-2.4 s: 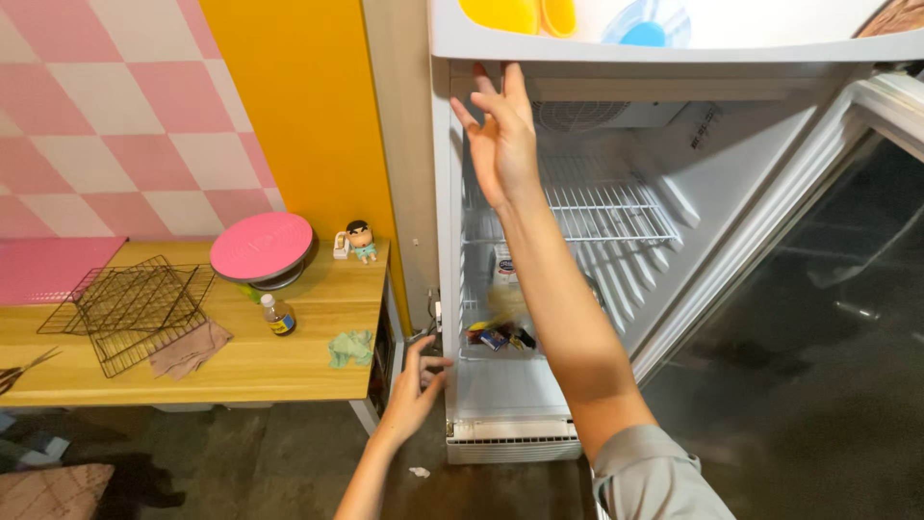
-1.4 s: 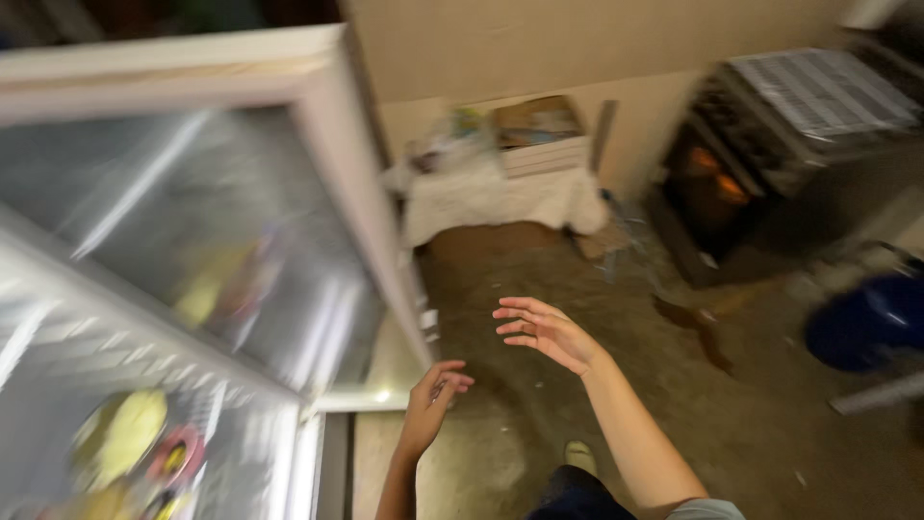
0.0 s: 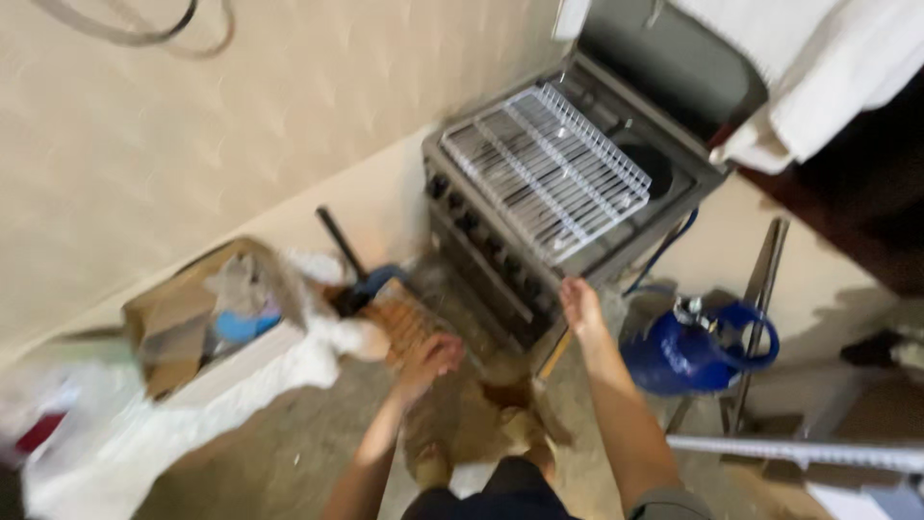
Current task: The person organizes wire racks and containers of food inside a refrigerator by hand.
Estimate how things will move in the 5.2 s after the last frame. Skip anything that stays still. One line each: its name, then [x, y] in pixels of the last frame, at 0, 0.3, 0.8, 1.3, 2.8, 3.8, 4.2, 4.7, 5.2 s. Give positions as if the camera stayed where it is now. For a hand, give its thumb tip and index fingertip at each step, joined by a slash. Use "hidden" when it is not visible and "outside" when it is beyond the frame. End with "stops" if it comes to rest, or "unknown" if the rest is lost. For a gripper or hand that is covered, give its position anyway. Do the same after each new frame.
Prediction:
white wire rack: [546, 170] [546, 170] [581, 152] [462, 157] outside outside hidden hidden hidden
left hand: [448, 348]/[454, 342] [443, 343]/[449, 336] [458, 320]/[463, 315] [352, 335]/[354, 332] outside outside outside unknown
right hand: [572, 272]/[562, 270] [556, 244]/[549, 239] [584, 217]/[569, 208] [515, 221]/[498, 215] outside outside outside outside outside

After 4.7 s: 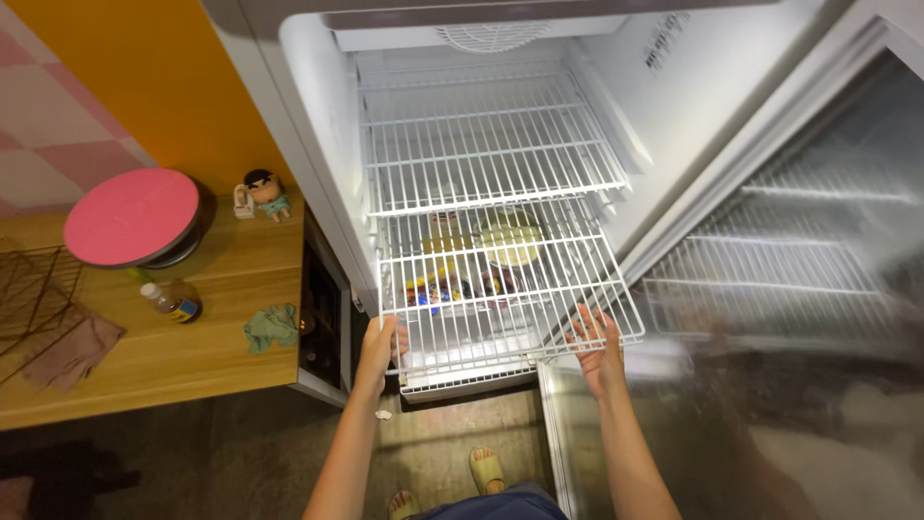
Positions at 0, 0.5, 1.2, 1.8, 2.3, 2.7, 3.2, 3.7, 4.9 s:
white wire rack: [502, 289] [494, 186] [463, 208] stops
steel bowl of cream: [510, 241] [510, 241] [510, 241] [498, 250] [494, 230] [497, 285] [501, 282] [416, 133] [378, 110]
left hand: [391, 318]/[397, 323] [395, 339]/[403, 334] [415, 329]/[424, 328] [401, 311]/[405, 311] [404, 334]/[412, 335] [420, 315]/[435, 318] [402, 312]/[424, 282] [363, 291]/[374, 266] [383, 326]/[384, 313]
right hand: [615, 324]/[596, 312] [568, 208]/[558, 216] [543, 264]/[523, 270] [528, 259]/[512, 259] [504, 232]/[500, 228] [532, 320]/[527, 297] [593, 375]/[571, 302] [486, 179]/[470, 138] [442, 329]/[444, 303]

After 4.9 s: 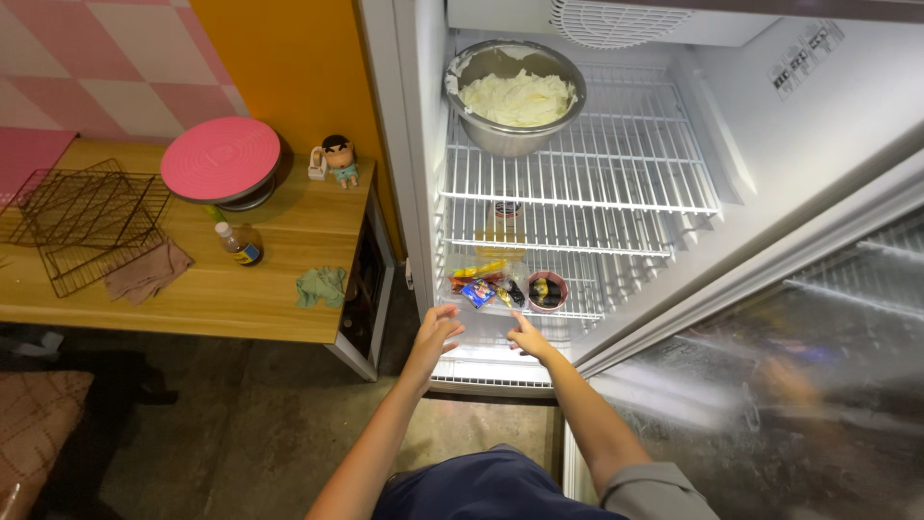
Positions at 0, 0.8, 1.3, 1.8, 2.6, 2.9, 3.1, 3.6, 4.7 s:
clear tub of colorful packets: [485, 289] [490, 322] [512, 377] [585, 298] [602, 150] stops
pink bowl with dark food: [546, 290] [546, 290] [546, 290] [546, 290] [546, 290] [546, 290] [546, 290] [575, 309] [482, 178]
left hand: [453, 323]/[453, 309] [401, 374]/[408, 373] [453, 366]/[447, 358] [522, 325]/[526, 309] [547, 278]/[545, 253] [523, 280]/[523, 273] [504, 288]/[509, 290] [563, 338]/[564, 303] [484, 205]/[450, 163]
right hand: [501, 331]/[505, 306] [502, 324]/[507, 326] [547, 385]/[550, 386] [660, 380]/[670, 338] [623, 260]/[628, 249] [611, 237]/[631, 203] [602, 291]/[618, 273] [581, 339]/[602, 311] [494, 214]/[513, 168]

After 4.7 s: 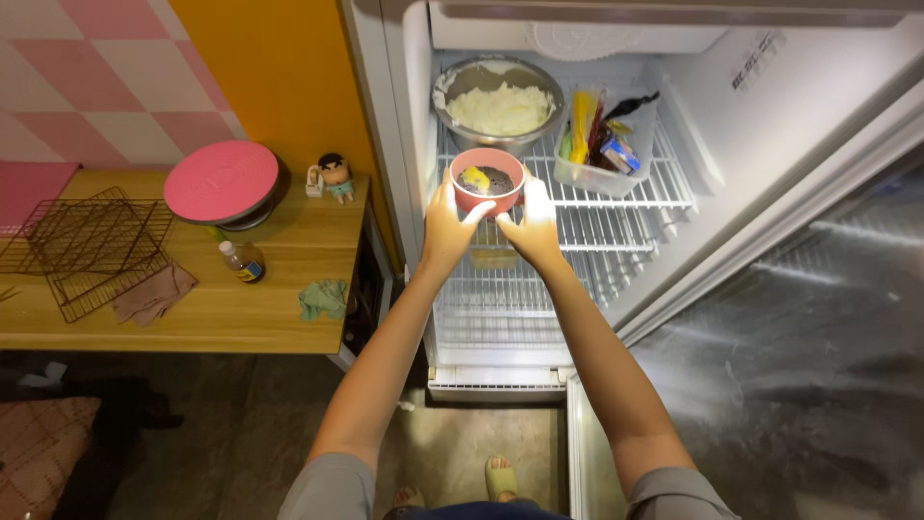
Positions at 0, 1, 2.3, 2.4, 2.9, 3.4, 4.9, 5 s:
pink bowl with dark food: [487, 182] [476, 164] stops
lidded container of yellow food: [492, 251] [492, 251] [480, 339] [477, 344] [477, 261] [474, 205] stops
white cream carton: [512, 215] [512, 215] [504, 242] [504, 262] [557, 309] [568, 251] [552, 249] [552, 249]
glass refrigerator door: [787, 354] [787, 354] [787, 354] [787, 354] [787, 354] [787, 354] [787, 354] outside
left hand: [490, 206]/[455, 168] [473, 303]/[475, 286] [465, 348]/[469, 348] [463, 349]/[469, 348] [464, 276]/[458, 273] [476, 263]/[446, 247] [561, 489]/[556, 460] [565, 515]/[553, 477]
right hand: [500, 215]/[517, 169] [525, 283]/[531, 279] [500, 257]/[492, 240] [511, 275]/[508, 252] [584, 299]/[608, 298] [608, 269]/[607, 271] outside outside

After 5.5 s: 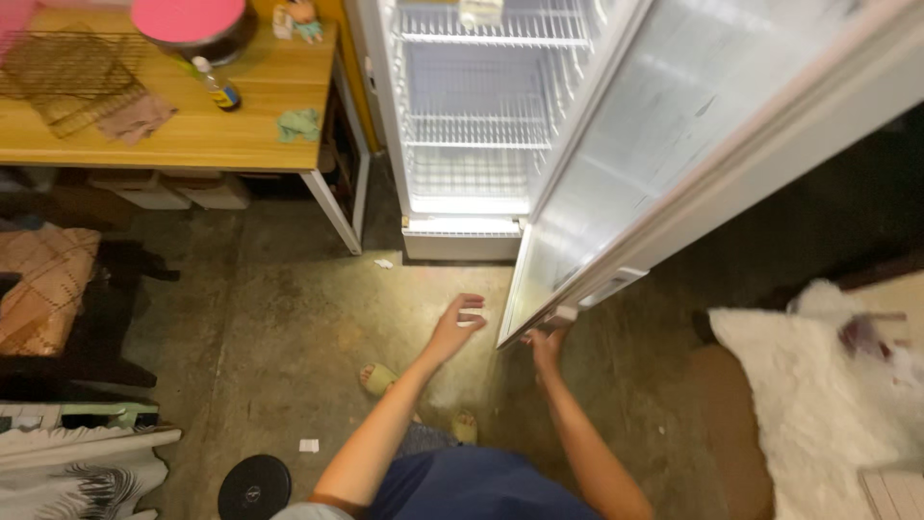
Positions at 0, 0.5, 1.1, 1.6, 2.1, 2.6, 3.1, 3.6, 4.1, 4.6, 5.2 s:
glass refrigerator door: [679, 144] [547, 52] [442, 118] [442, 118] hidden hidden hidden hidden hidden hidden hidden
left hand: [484, 322]/[479, 298] [420, 204]/[397, 180] [255, 257]/[230, 235] [110, 267]/[84, 260] outside outside outside outside outside outside outside
right hand: [535, 325]/[561, 307] [446, 346]/[441, 321] [340, 280]/[332, 268] [210, 235]/[202, 232] [5, 245]/outside outside outside outside outside outside outside

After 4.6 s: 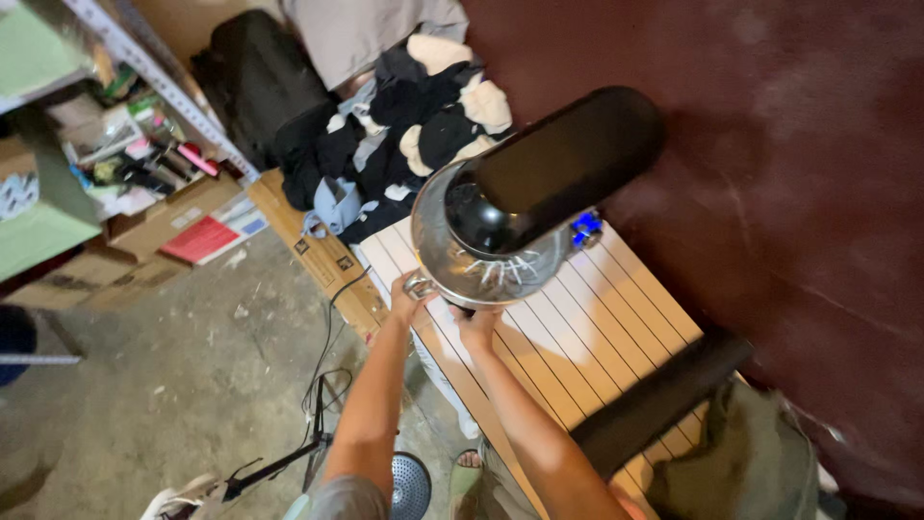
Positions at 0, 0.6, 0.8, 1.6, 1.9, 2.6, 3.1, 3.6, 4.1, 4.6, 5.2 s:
black stand mixer with steel bowl: [517, 205] [572, 296] stops
long black roll: [661, 402] [647, 391] [631, 361] [541, 360] [609, 352] outside outside outside outside outside hidden
olive green cloth bag: [739, 459] [739, 459] [720, 408] [624, 324] [691, 375] outside outside stops
small pink plastic cup: [592, 482] [592, 482] [592, 482] [592, 482] [592, 482] [592, 482] [592, 482] [592, 482] [592, 482] [614, 474] [521, 449]
blue scoop with green packet: [658, 506] [658, 506] [658, 506] [658, 506] [658, 506] [658, 506] [658, 506] [658, 506] [658, 506] [658, 506] [627, 499]
left hand: [408, 270]/[422, 263] [595, 434]/[578, 394] [603, 405]/[593, 346] [534, 335]/[556, 341] [595, 376]/[614, 365] outside outside outside outside [615, 506]/[626, 436] [533, 436]/[545, 431]
right hand: [453, 303]/[468, 285] [752, 468]/[783, 470] [714, 456]/[768, 482] [651, 380]/[656, 354] [713, 460]/[728, 432] outside outside outside outside outside outside

